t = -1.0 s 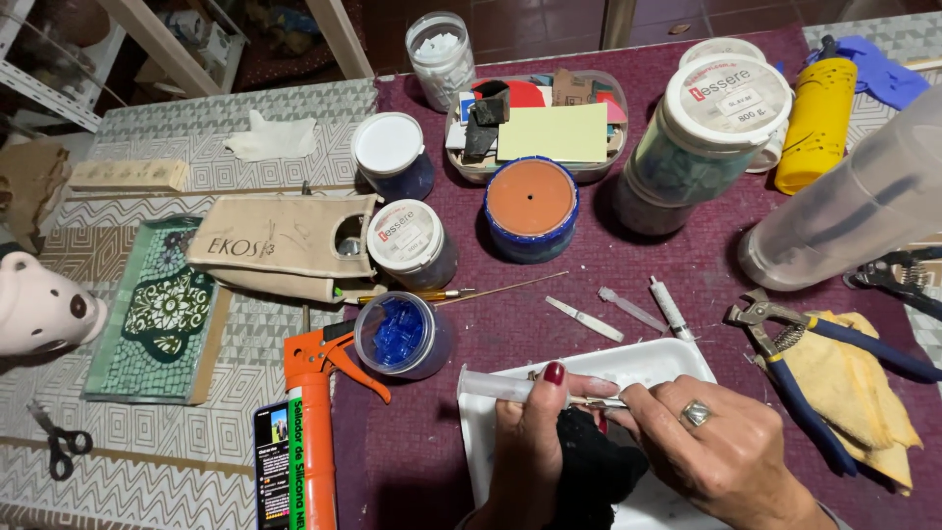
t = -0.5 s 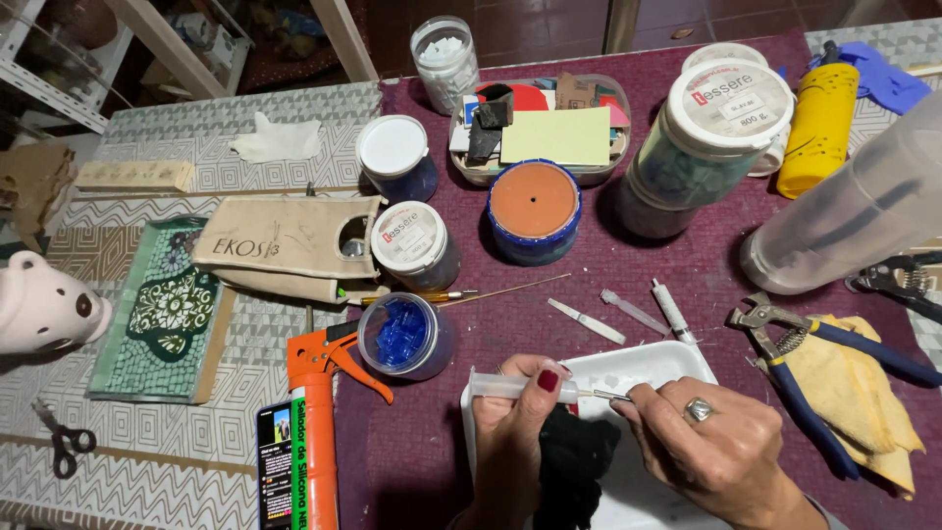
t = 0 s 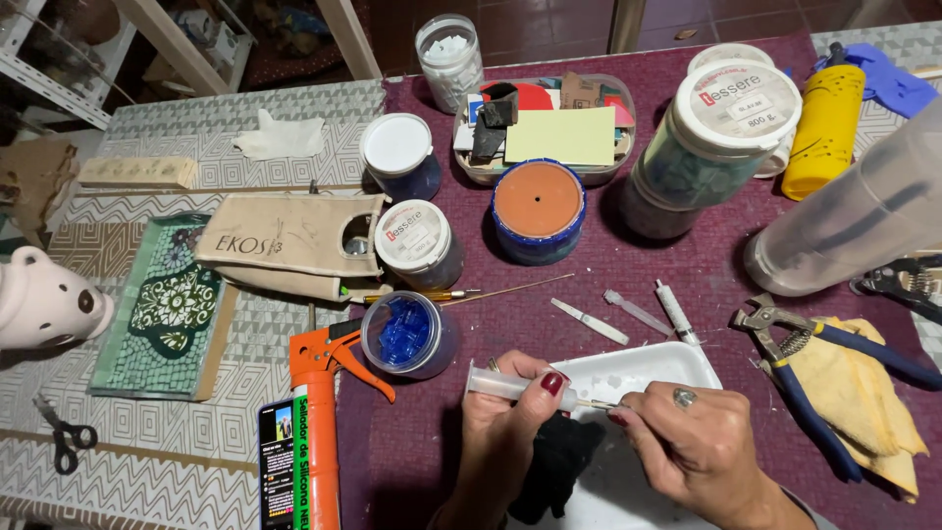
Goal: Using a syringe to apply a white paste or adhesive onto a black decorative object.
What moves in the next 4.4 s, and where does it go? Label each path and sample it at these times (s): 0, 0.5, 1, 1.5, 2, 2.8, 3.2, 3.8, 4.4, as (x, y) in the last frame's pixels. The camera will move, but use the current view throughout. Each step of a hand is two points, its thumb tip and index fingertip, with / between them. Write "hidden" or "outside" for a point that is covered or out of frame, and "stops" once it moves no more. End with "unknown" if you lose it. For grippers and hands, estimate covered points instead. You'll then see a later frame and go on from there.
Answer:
clear plastic syringe barrel: (515, 387) (466, 345) (528, 367) (538, 370) (534, 370) (533, 368) (544, 359) (529, 363) (529, 364)
black cloth: (553, 464) (528, 430) (578, 453) (584, 459) (577, 452) (584, 458) (580, 460) stops
metal tweezers: (605, 405) (646, 351) (600, 372) (597, 374) (595, 384) hidden hidden hidden hidden
left hand: (549, 387)/(558, 389) (508, 357)/(510, 342) (534, 356)/(559, 355) (547, 365)/(576, 367) (557, 367)/(579, 381) (547, 364)/(560, 367) (542, 356)/(563, 361) (550, 364)/(563, 363) (544, 365)/(565, 360)
right hand: (624, 409)/(627, 419) (649, 372)/(640, 405) (607, 382)/(593, 366) (601, 386)/(595, 382) (607, 397)/(611, 427) (648, 341)/(641, 300) (659, 351)/(631, 299) (643, 343)/(647, 295) (644, 354)/(626, 316)

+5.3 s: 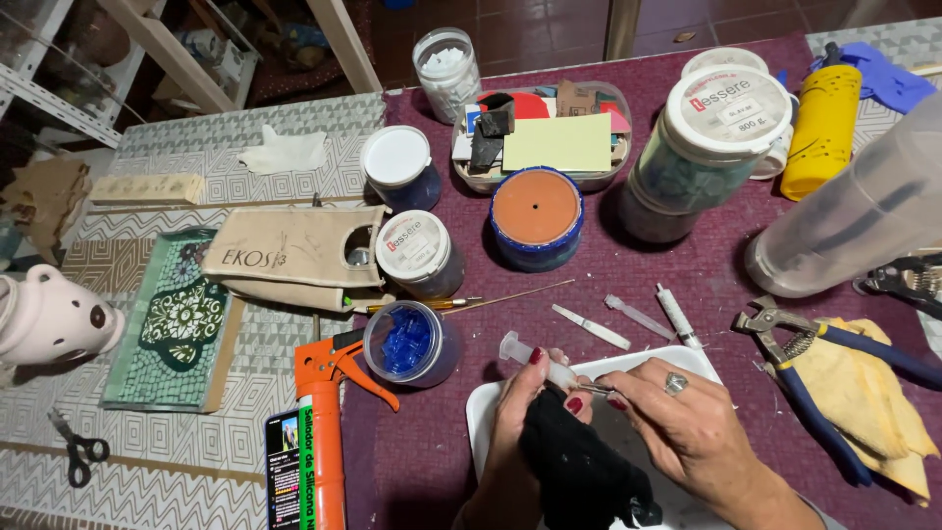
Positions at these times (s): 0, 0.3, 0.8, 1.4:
clear plastic syringe barrel: (537, 362) (542, 363) (551, 383) (565, 377)
black cloth: (580, 464) (585, 463) (462, 429) (470, 428)
metal tweezers: (596, 390) (598, 391) (649, 374) (631, 407)
left hand: (546, 373)/(563, 361) (557, 379)/(572, 366) (543, 376)/(550, 343) (554, 374)/(560, 347)
right hand: (619, 406)/(603, 383) (619, 402)/(608, 386) (679, 416)/(649, 340) (701, 438)/(654, 406)

